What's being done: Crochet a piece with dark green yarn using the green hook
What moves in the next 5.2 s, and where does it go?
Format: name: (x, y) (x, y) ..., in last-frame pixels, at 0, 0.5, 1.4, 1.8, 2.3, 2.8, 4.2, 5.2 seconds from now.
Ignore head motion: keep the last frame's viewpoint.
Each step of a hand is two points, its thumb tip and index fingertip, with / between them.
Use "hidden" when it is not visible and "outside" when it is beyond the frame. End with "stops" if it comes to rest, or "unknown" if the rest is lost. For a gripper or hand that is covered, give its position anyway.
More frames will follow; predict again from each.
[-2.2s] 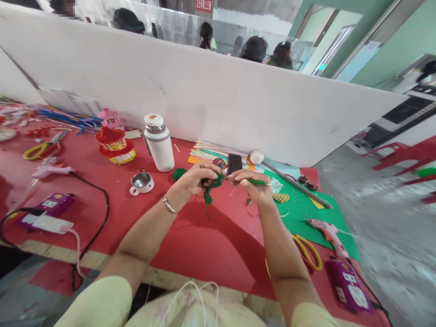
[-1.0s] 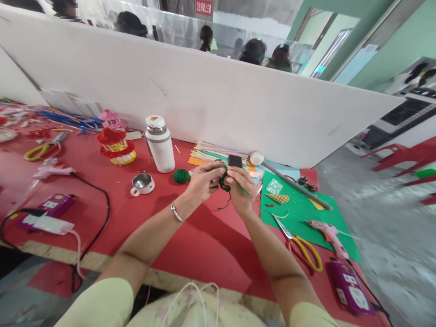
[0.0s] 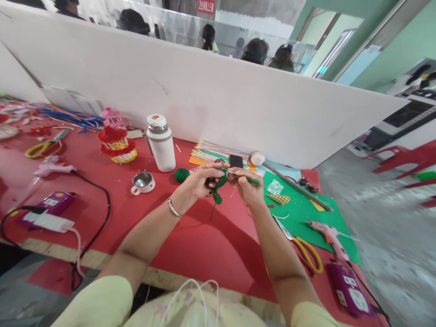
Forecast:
green crochet hook: (249, 180) (249, 178) (249, 179) (253, 183) (256, 182) (248, 185) (244, 167) (245, 166)

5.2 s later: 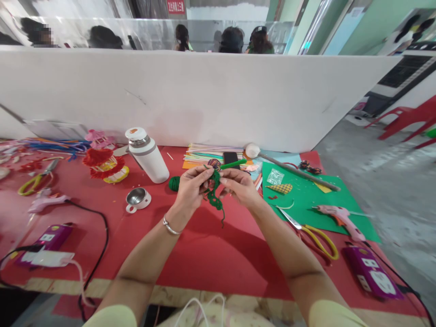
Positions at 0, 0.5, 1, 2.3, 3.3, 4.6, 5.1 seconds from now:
green crochet hook: (232, 164) (234, 166) (235, 168) (238, 182) (241, 177) (228, 186) (243, 179)
dark green crocheted piece: (214, 189) (214, 189) (216, 189) (220, 190) (210, 200) (213, 182) (209, 196)
left hand: (214, 170)/(209, 172) (216, 171)/(211, 171) (216, 172)/(211, 172) (219, 176)/(215, 168) (217, 187)/(218, 179) (213, 178)/(213, 171) (215, 184)/(216, 178)
right hand: (221, 180)/(217, 176) (221, 179)/(220, 176) (221, 178)/(220, 178) (224, 180)/(222, 175) (233, 174)/(228, 181) (221, 187)/(214, 179) (230, 180)/(222, 182)

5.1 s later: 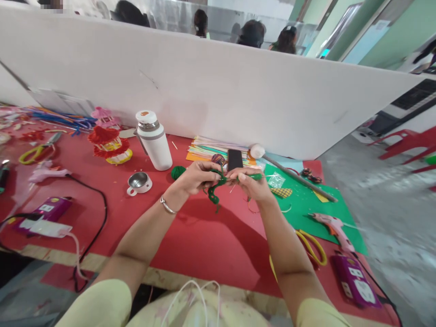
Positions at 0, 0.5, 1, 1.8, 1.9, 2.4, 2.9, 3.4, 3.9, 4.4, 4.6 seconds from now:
green crochet hook: (251, 176) (236, 183) (236, 178) (240, 174) (237, 178) (234, 173) (229, 179) (242, 174) (245, 177) (247, 181) (243, 182)
dark green crocheted piece: (214, 189) (211, 185) (213, 171) (213, 170) (210, 166) (208, 164) (210, 167) (212, 177) (209, 179) (212, 178) (207, 182)
left hand: (222, 177)/(223, 172) (222, 170)/(222, 162) (219, 166)/(217, 158) (219, 163)/(215, 152) (218, 162)/(215, 154) (218, 160)/(211, 148) (219, 163)/(213, 150) (214, 165)/(215, 153) (214, 167)/(217, 156) stops
right hand: (237, 176)/(229, 177) (226, 180)/(222, 173) (227, 169)/(221, 165) (230, 163)/(223, 164) (229, 164)/(223, 164) (224, 167)/(222, 163) (221, 171)/(217, 166) (229, 172)/(224, 165) (231, 175)/(224, 174) (233, 177)/(225, 176) (230, 179)/(223, 177)

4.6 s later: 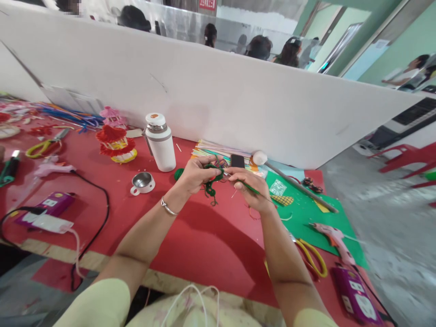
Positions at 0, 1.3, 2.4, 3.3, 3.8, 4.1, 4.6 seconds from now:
green crochet hook: (249, 188) (245, 183) (253, 182) (253, 181) (235, 193) (244, 189) (246, 178)
dark green crocheted piece: (212, 185) (219, 182) (218, 189) (215, 186) (220, 184) (216, 186) (225, 189)
left hand: (223, 172)/(223, 160) (222, 169)/(223, 162) (225, 176)/(228, 167) (223, 180)/(225, 176) (221, 172)/(222, 169) (219, 178)/(222, 174) (223, 178)/(223, 173)
right hand: (235, 184)/(229, 181) (234, 178)/(229, 171) (243, 182)/(233, 178) (238, 180)/(233, 180) (225, 184)/(219, 178) (228, 187)/(222, 182) (241, 175)/(230, 176)

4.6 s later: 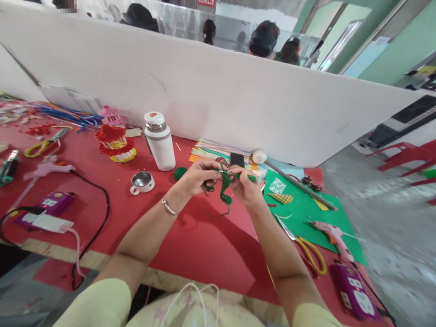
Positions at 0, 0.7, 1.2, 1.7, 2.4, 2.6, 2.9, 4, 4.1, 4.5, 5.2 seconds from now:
green crochet hook: (245, 176) (236, 191) (249, 181) (252, 187) (256, 182) (256, 183) (256, 182) (250, 178) (250, 179) (248, 179) (246, 176)
dark green crocheted piece: (225, 187) (220, 178) (216, 184) (209, 188) (205, 190) (208, 189) (213, 188) (214, 185) (213, 185) (212, 185) (217, 182)
left hand: (223, 176)/(223, 172) (227, 169)/(225, 165) (223, 173)/(221, 171) (220, 179)/(222, 177) (218, 179)/(221, 178) (220, 177)/(222, 174) (224, 179)/(223, 174) (222, 173)/(220, 169) (222, 172)/(220, 169) (221, 170)/(219, 169) (224, 168)/(220, 168)
right hand: (241, 174)/(229, 175) (225, 179)/(222, 173) (237, 179)/(231, 174) (237, 186)/(232, 186) (246, 180)/(236, 184) (246, 181)/(237, 183) (246, 180)/(238, 182) (244, 172)/(235, 173) (243, 172)/(234, 172) (243, 172)/(235, 172) (244, 168)/(234, 170)

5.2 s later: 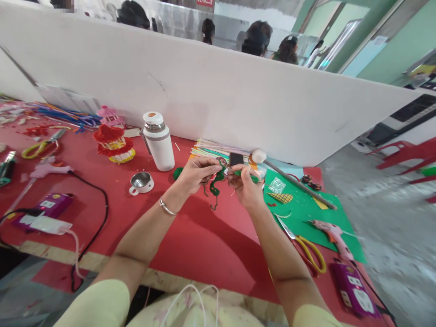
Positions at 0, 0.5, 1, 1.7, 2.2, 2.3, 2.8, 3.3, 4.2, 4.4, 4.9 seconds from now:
green crochet hook: (245, 175) (244, 170) (237, 161) (232, 159) (235, 174) stops
dark green crocheted piece: (216, 182) (218, 177) (214, 172) (213, 169) (220, 174) (222, 176) (222, 177) stops
left hand: (223, 167)/(219, 168) (222, 162)/(218, 165) (216, 156)/(212, 158) (213, 154)/(211, 155) (221, 161)/(220, 162) (223, 162)/(222, 163) (226, 163)/(224, 165) stops
right hand: (243, 167)/(234, 170) (236, 169)/(230, 163) (238, 190)/(234, 187) (237, 192)/(235, 189) (233, 174)/(227, 171) (234, 174)/(228, 170) (235, 173)/(230, 170) stops

